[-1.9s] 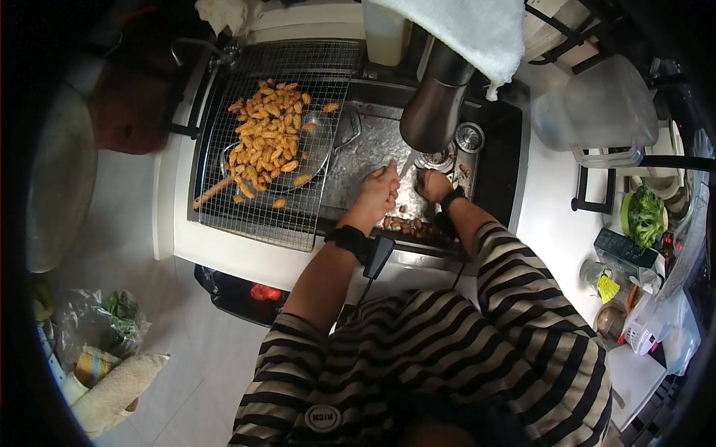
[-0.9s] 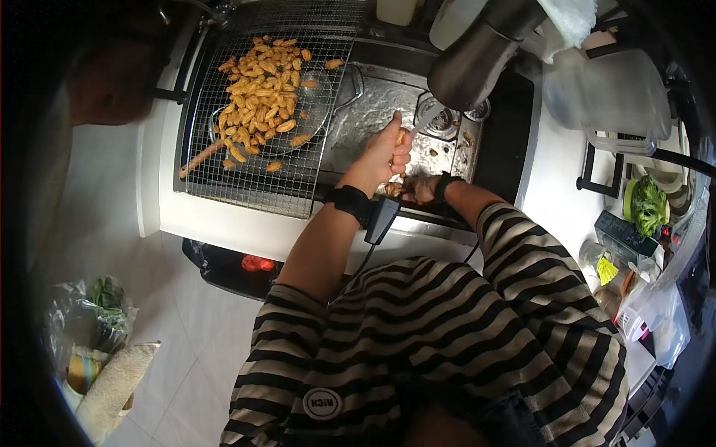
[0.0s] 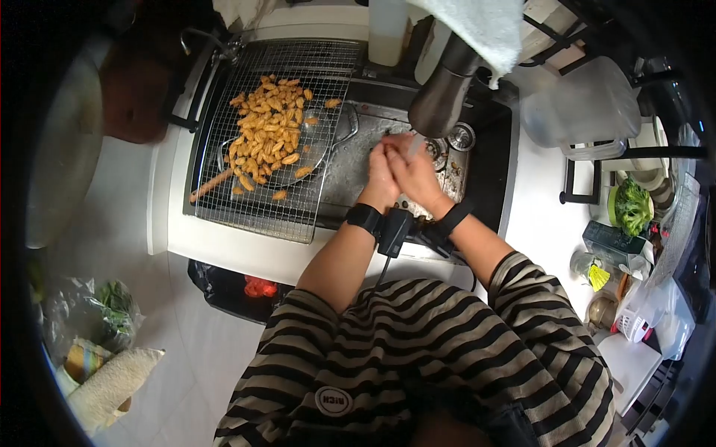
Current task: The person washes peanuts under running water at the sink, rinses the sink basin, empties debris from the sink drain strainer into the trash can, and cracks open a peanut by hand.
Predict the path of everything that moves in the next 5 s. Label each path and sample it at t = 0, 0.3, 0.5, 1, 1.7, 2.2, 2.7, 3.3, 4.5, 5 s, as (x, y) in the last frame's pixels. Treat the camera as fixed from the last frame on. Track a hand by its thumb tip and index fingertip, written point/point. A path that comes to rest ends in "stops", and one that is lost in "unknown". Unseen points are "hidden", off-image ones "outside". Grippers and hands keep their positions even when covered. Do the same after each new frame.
handful of peanuts in shells: hidden hidden hidden (398, 160) (401, 165) (393, 168) (395, 171) (400, 177) hidden hidden
left hand: (390, 138)/(407, 135) (396, 139)/(413, 136) (396, 142)/(410, 139) (393, 142)/(412, 137) (382, 150)/(406, 138) (387, 154)/(412, 145) (392, 156)/(410, 151) (389, 153)/(408, 149) (378, 131)/(397, 125) (397, 132)/(418, 137)
right hand: (391, 153)/(389, 141) (400, 144)/(404, 125) (399, 147)/(404, 136) (405, 160)/(403, 154) (441, 140)/(430, 134) (404, 178)/(405, 169) (402, 176)/(403, 172) (406, 162)/(406, 151) (386, 146)/(387, 144) (397, 134)/(400, 133)

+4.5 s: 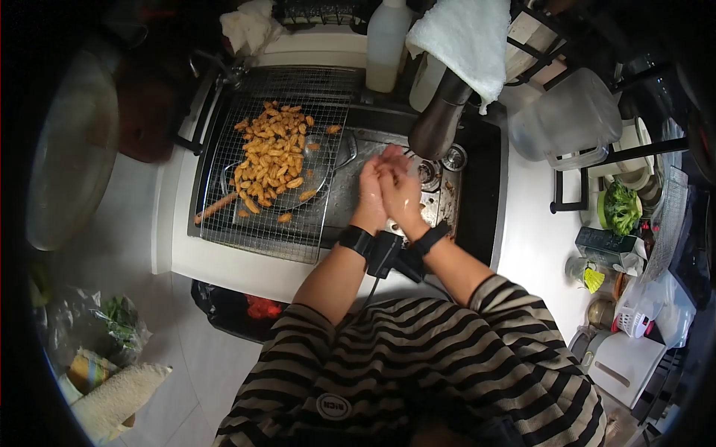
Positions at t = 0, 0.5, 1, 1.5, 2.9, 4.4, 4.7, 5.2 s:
left hand: (378, 155)/(395, 149) (395, 156)/(415, 159) (384, 151)/(406, 152) (389, 157)/(404, 160) (386, 162)/(400, 163) (391, 171)/(410, 162) (385, 174)/(405, 165) (390, 176)/(401, 159)
right hand: (386, 169)/(387, 167) (395, 157)/(398, 156) (396, 167)/(396, 157) (395, 168)/(397, 164) (393, 171)/(389, 163) (428, 160)/(413, 155) (425, 157)/(413, 158) (405, 172)/(400, 159)

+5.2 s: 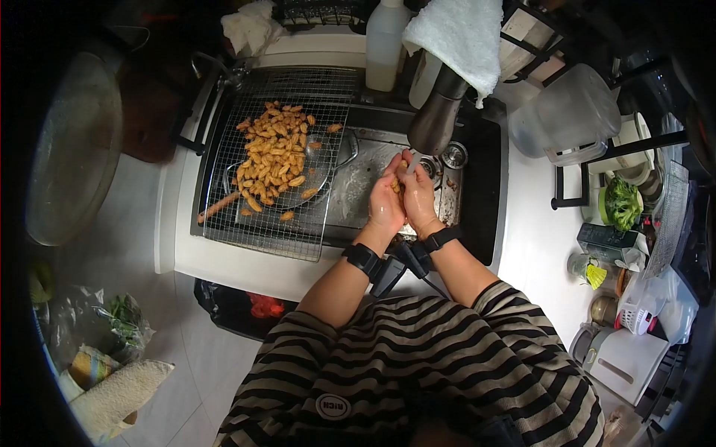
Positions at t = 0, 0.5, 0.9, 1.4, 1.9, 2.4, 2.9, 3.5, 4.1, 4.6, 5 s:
handful of peanuts in shells: (397, 184) (401, 176) (400, 182) (398, 188) (373, 205) (254, 186) (269, 197) (288, 209) stops
left hand: (391, 173)/(402, 157) (371, 165)/(393, 150) (379, 165)/(398, 154) (397, 169)/(406, 171) (375, 183)/(383, 187) (265, 174)/(260, 175) (317, 206)/(310, 187) (361, 243)/(359, 229) (373, 222)/(373, 215) (389, 169)/(405, 173) (393, 168)/(395, 177)
right hand: (406, 169)/(401, 156) (431, 162)/(409, 154) (393, 178)/(389, 156) (459, 156)/(449, 140) (436, 174)/(436, 175) (411, 177)/(409, 172) (409, 177)/(413, 171) (400, 197)/(399, 184) (396, 248)/(399, 247) (406, 185)/(396, 177) (431, 161)/(430, 160)

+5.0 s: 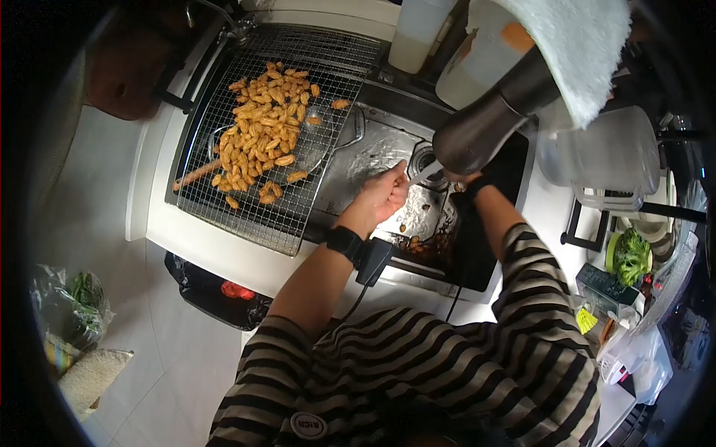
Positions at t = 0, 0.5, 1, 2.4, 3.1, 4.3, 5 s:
left hand: (400, 165)/(401, 176) (393, 176)/(393, 195) (403, 173)/(403, 179) (422, 166)/(425, 173) (398, 170)/(408, 181) (417, 165)/(420, 180) (401, 164)/(419, 176)
right hand: (443, 161)/(442, 159) (430, 173)/(433, 171) (428, 170)/(434, 169) (459, 180)/(461, 185) (408, 193)/(405, 189) (437, 258)/(442, 258) (402, 181)/(412, 186)

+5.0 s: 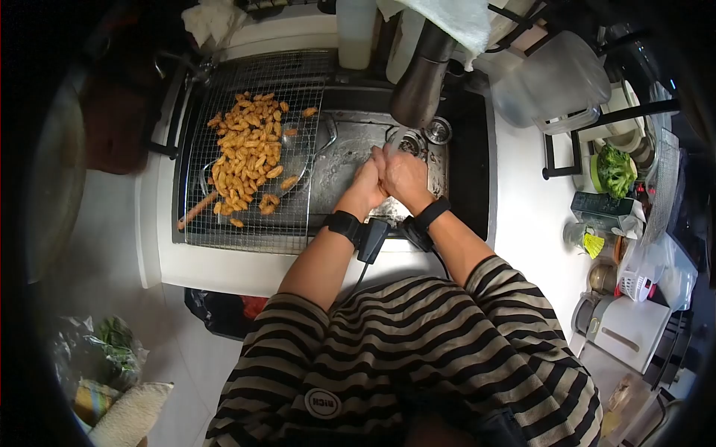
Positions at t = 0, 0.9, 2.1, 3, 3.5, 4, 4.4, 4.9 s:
handful of peanuts in shells: hidden (376, 180) (398, 158) (381, 172) (373, 179) (375, 181) (373, 172) (374, 173)
left hand: (375, 148)/(394, 154) (380, 160)/(385, 159) (401, 143)/(403, 153) (387, 143)/(390, 148) (369, 150)/(380, 161) (369, 161)/(374, 166) stops
right hand: (379, 159)/(389, 162) (392, 154)/(385, 162) (440, 207)/(441, 204) (427, 233)/(428, 229) (372, 157)/(368, 162) (368, 145)/(370, 154) (375, 133)/(368, 146) (385, 147)/(365, 149)

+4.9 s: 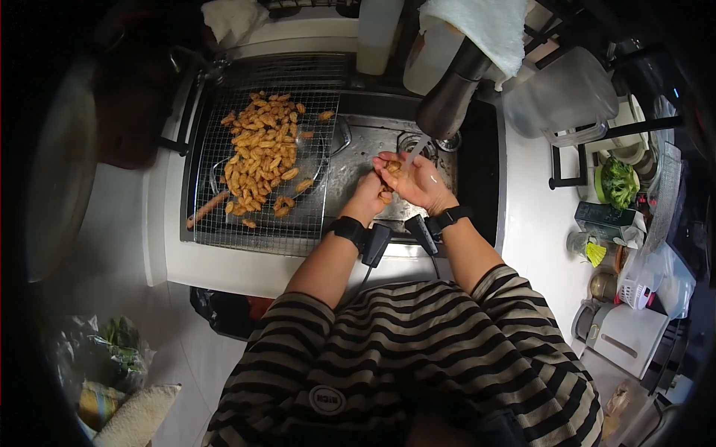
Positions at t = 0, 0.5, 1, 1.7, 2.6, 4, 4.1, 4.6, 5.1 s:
handful of peanuts in shells: (389, 179) (391, 192) (388, 178) (395, 183) (370, 187) hidden hidden hidden (391, 177)
left hand: (379, 166)/(385, 168) (387, 166)/(394, 167) (383, 168)/(387, 171) (393, 169)/(400, 178) (372, 165)/(377, 172) (382, 153)/(398, 143) (392, 154)/(405, 148) (397, 158)/(413, 153) (384, 164)/(401, 159)
right hand: (402, 154)/(382, 155) (396, 163)/(394, 173) (396, 173)/(384, 165) (402, 161)/(396, 173) (401, 173)/(409, 173) (385, 166)/(385, 154) (398, 151)/(399, 140) (404, 163)/(415, 145) (401, 179)/(409, 159)

